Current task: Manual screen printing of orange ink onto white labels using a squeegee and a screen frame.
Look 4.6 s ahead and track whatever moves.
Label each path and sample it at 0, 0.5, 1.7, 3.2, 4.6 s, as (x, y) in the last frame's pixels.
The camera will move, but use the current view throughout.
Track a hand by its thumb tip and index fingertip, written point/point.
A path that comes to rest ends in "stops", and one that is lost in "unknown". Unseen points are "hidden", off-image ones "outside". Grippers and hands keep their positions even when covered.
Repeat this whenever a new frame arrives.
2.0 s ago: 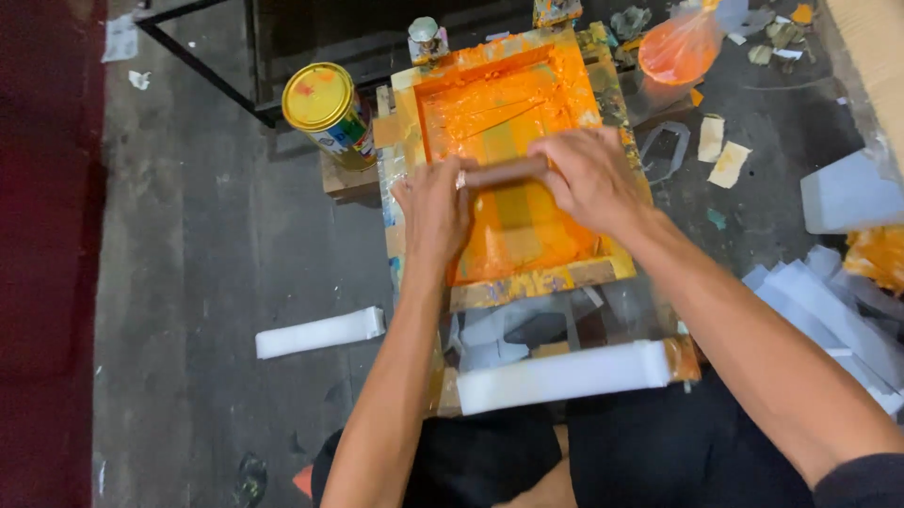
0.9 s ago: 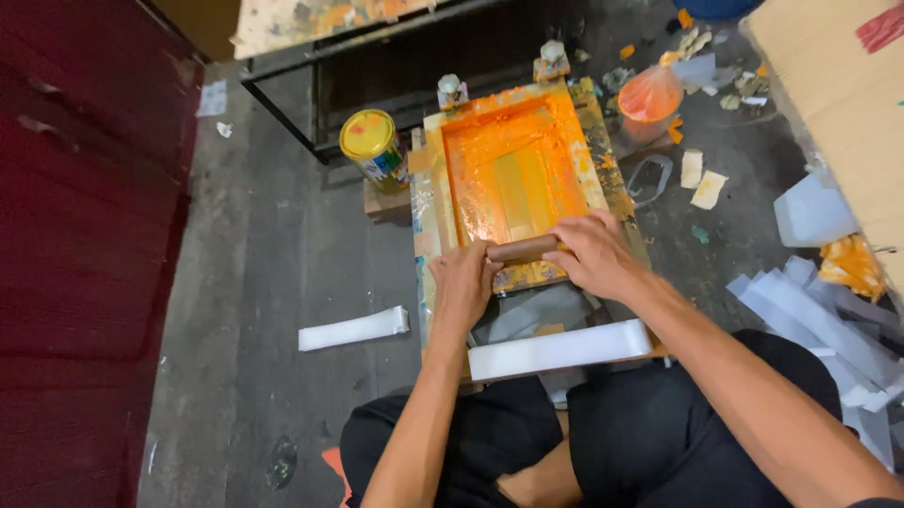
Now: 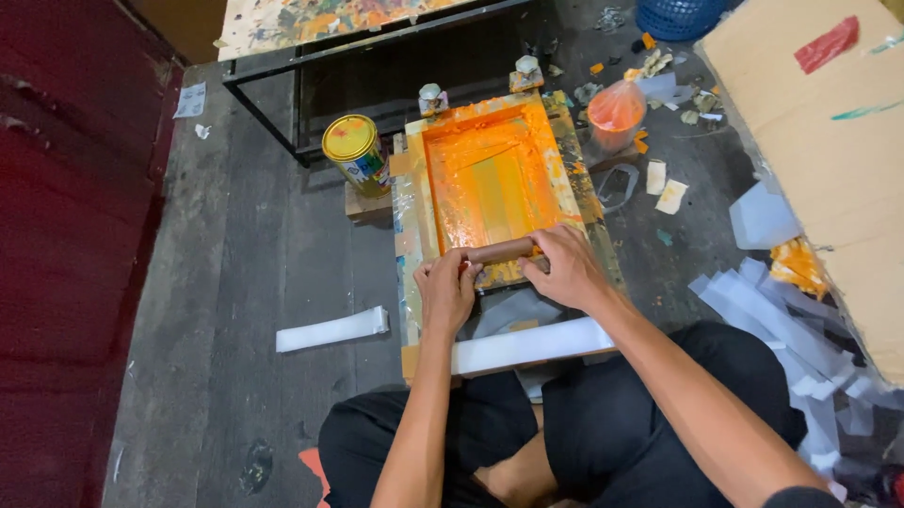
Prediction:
wooden squeegee: (501, 251) (485, 201) (504, 245) (478, 160) (499, 246)
left hand: (481, 266)/(473, 265) (455, 208)/(461, 194) (475, 262)/(483, 253) (449, 169)/(453, 155) (472, 263)/(474, 257)
right hand: (519, 260)/(534, 258) (514, 202)/(504, 188) (529, 249)/(529, 241) (499, 165)/(497, 147) (517, 251)/(534, 254)

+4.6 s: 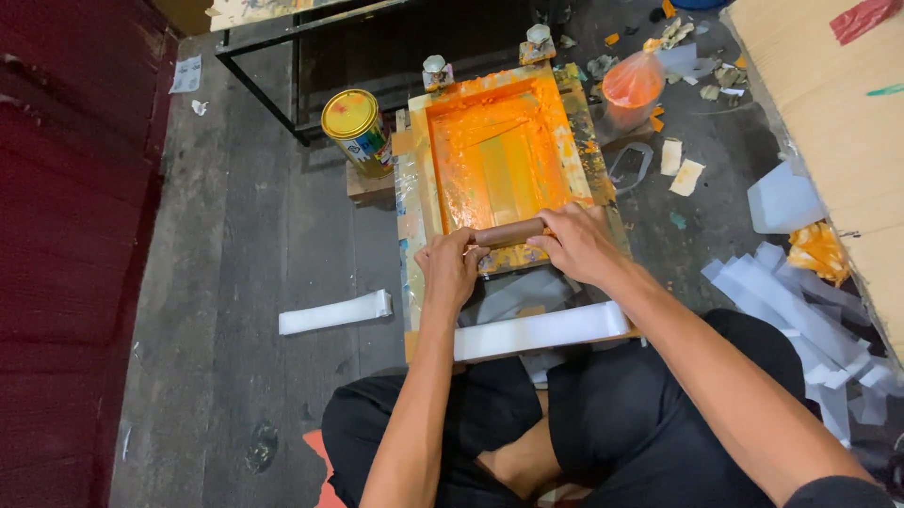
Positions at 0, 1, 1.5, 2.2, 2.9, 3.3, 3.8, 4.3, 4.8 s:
wooden squeegee: (510, 233) (493, 161) (504, 201) (512, 232) (511, 237) (579, 188) (584, 187) (579, 182) (579, 182)
wooden screen frame with orange ink: (501, 167) (501, 167) (501, 167) (501, 167) (501, 167) (501, 167) (501, 167) (510, 162) (504, 125)
translucent white label strip: hidden hidden hidden hidden hidden hidden hidden (528, 254) (508, 234)
left hand: (482, 251)/(485, 244) (459, 158)/(466, 145) (468, 204)/(477, 188) (495, 247)/(491, 242) (489, 245)/(481, 228) (488, 237)/(450, 214) (497, 237)/(447, 211) (461, 262)/(421, 225) (440, 196)/(378, 161)
right hand: (528, 238)/(545, 241) (511, 145)/(504, 138) (535, 189)/(519, 181) (518, 242)/(533, 227) (520, 243)/(532, 231) (578, 199)/(598, 199) (579, 198)/(613, 195) (555, 282)/(561, 280) (525, 283)/(535, 283)

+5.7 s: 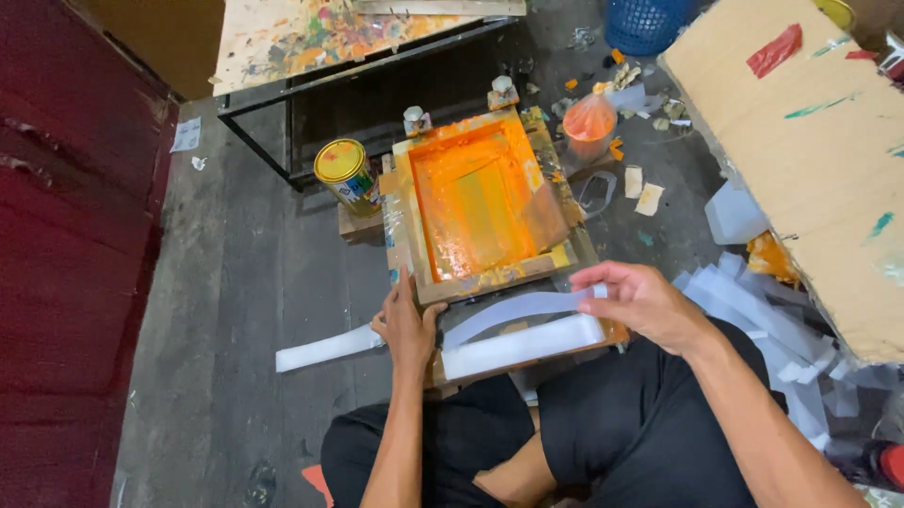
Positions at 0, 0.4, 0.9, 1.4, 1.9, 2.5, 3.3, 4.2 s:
translucent white label strip: (520, 305) (445, 321) (307, 349) (286, 340) (306, 345) hidden hidden hidden
translucent white label strip: hidden hidden hidden hidden hidden hidden (517, 336) (546, 303)
left hand: (444, 303)/(403, 264) (435, 291)/(446, 311) (284, 370)/(274, 371) (253, 347)/(240, 343) (291, 369)/(287, 345) (343, 338)/(329, 308) (516, 345)/(509, 330) (525, 322)/(517, 310)
right hand: (581, 312)/(571, 281) (459, 332)/(446, 301) (356, 325)/(349, 300) (335, 317)/(331, 316) (348, 348)/(344, 327) (375, 333)/(367, 316) (562, 309)/(557, 297) (579, 301)/(578, 271)

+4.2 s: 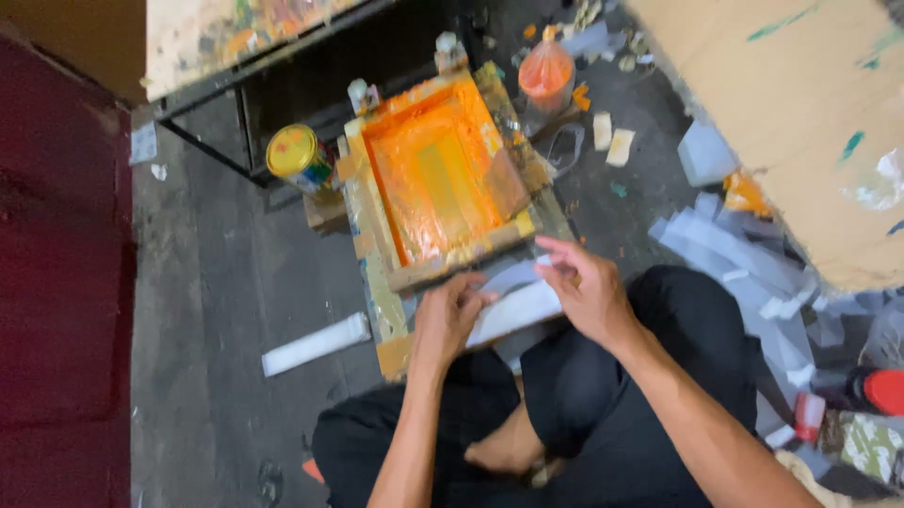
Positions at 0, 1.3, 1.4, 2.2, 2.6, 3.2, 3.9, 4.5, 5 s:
wooden screen frame with orange ink: (438, 175) (438, 175) (438, 175) (438, 175) (438, 175) (432, 176) (415, 136) (409, 134) (405, 136)
translucent white label strip: (508, 278) (497, 284) (490, 281) (473, 287) (474, 291) (448, 288) (434, 233) stops
left hand: (490, 300)/(483, 288) (440, 309)/(447, 304) (428, 303)/(438, 297) (421, 313)/(421, 292) (392, 303)/(379, 296) (376, 286)/(362, 267) (324, 219)/(313, 205) (316, 214)/(301, 198) (315, 215)/(301, 200)
right hand: (539, 273)/(536, 243) (564, 256)/(560, 247) (564, 251)/(562, 242) (536, 271)/(540, 253) (523, 286)/(524, 271) (480, 303)/(478, 305) (456, 285)/(456, 281) (454, 284)/(449, 273) (455, 286)/(446, 274)

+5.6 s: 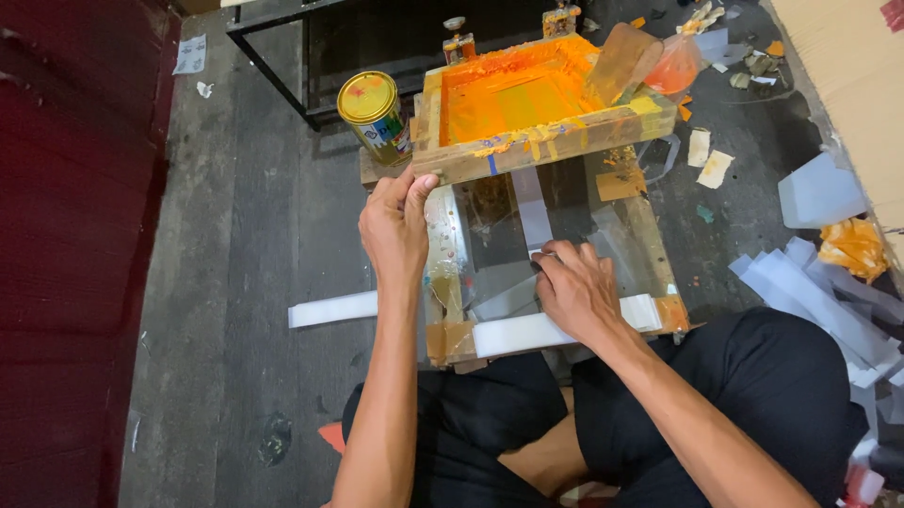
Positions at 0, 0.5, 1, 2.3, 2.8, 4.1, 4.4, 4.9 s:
wooden screen frame with orange ink: (530, 104) (545, 136) (553, 160) stops
translucent white label strip: (531, 209) (550, 242) hidden hidden hidden hidden hidden hidden
thick stack of white label strips: (565, 326) (565, 326) (565, 326) (568, 327) (575, 333) (567, 309) stops
left hand: (431, 176)/(416, 156) (458, 235)/(441, 219) (470, 271)/(452, 253) (529, 334)/(514, 300) (510, 320)/(514, 300) (514, 321)/(515, 306) (514, 324)/(515, 310) (497, 321)/(505, 315)
right hand: (544, 277)/(535, 263) (595, 299)/(578, 295) (615, 301)/(600, 285) (598, 338)/(600, 293) (618, 311)/(605, 290) (626, 317)/(614, 282) (616, 318)/(605, 289) (637, 309)/(626, 299)

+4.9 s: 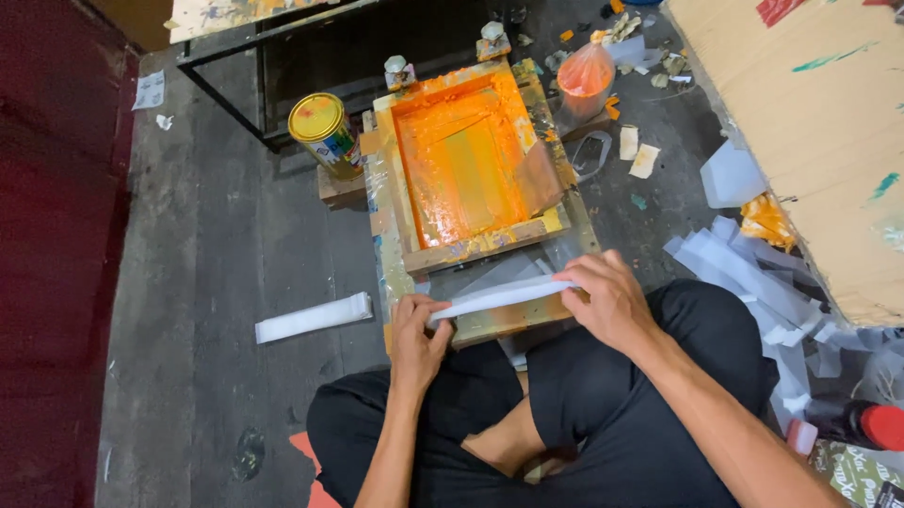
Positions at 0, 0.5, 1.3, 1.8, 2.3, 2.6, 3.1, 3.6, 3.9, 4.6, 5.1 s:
thick stack of white label strips: (504, 295) (502, 309) (505, 304) (505, 304) (505, 304) (505, 304) (507, 304) (507, 306) (504, 308) (517, 314) (517, 314)
left hand: (444, 316)/(450, 309) (454, 340)/(446, 328) (418, 306)/(427, 285) (420, 305)/(429, 283) (426, 304)/(434, 284) (430, 304)/(437, 285) (471, 331)/(459, 293) (470, 329)/(459, 296) (470, 328)/(451, 293) (457, 309)/(468, 291) (464, 301)/(495, 318)
right hand: (568, 291)/(557, 284) (561, 316)/(562, 297) (591, 267)/(583, 236) (575, 279)/(580, 247) (585, 281)/(584, 256) (581, 284)/(581, 257) (554, 297)/(541, 275) (551, 310)/(537, 275) (545, 311)/(540, 272) (576, 262)/(564, 259) (517, 261)/(531, 284)

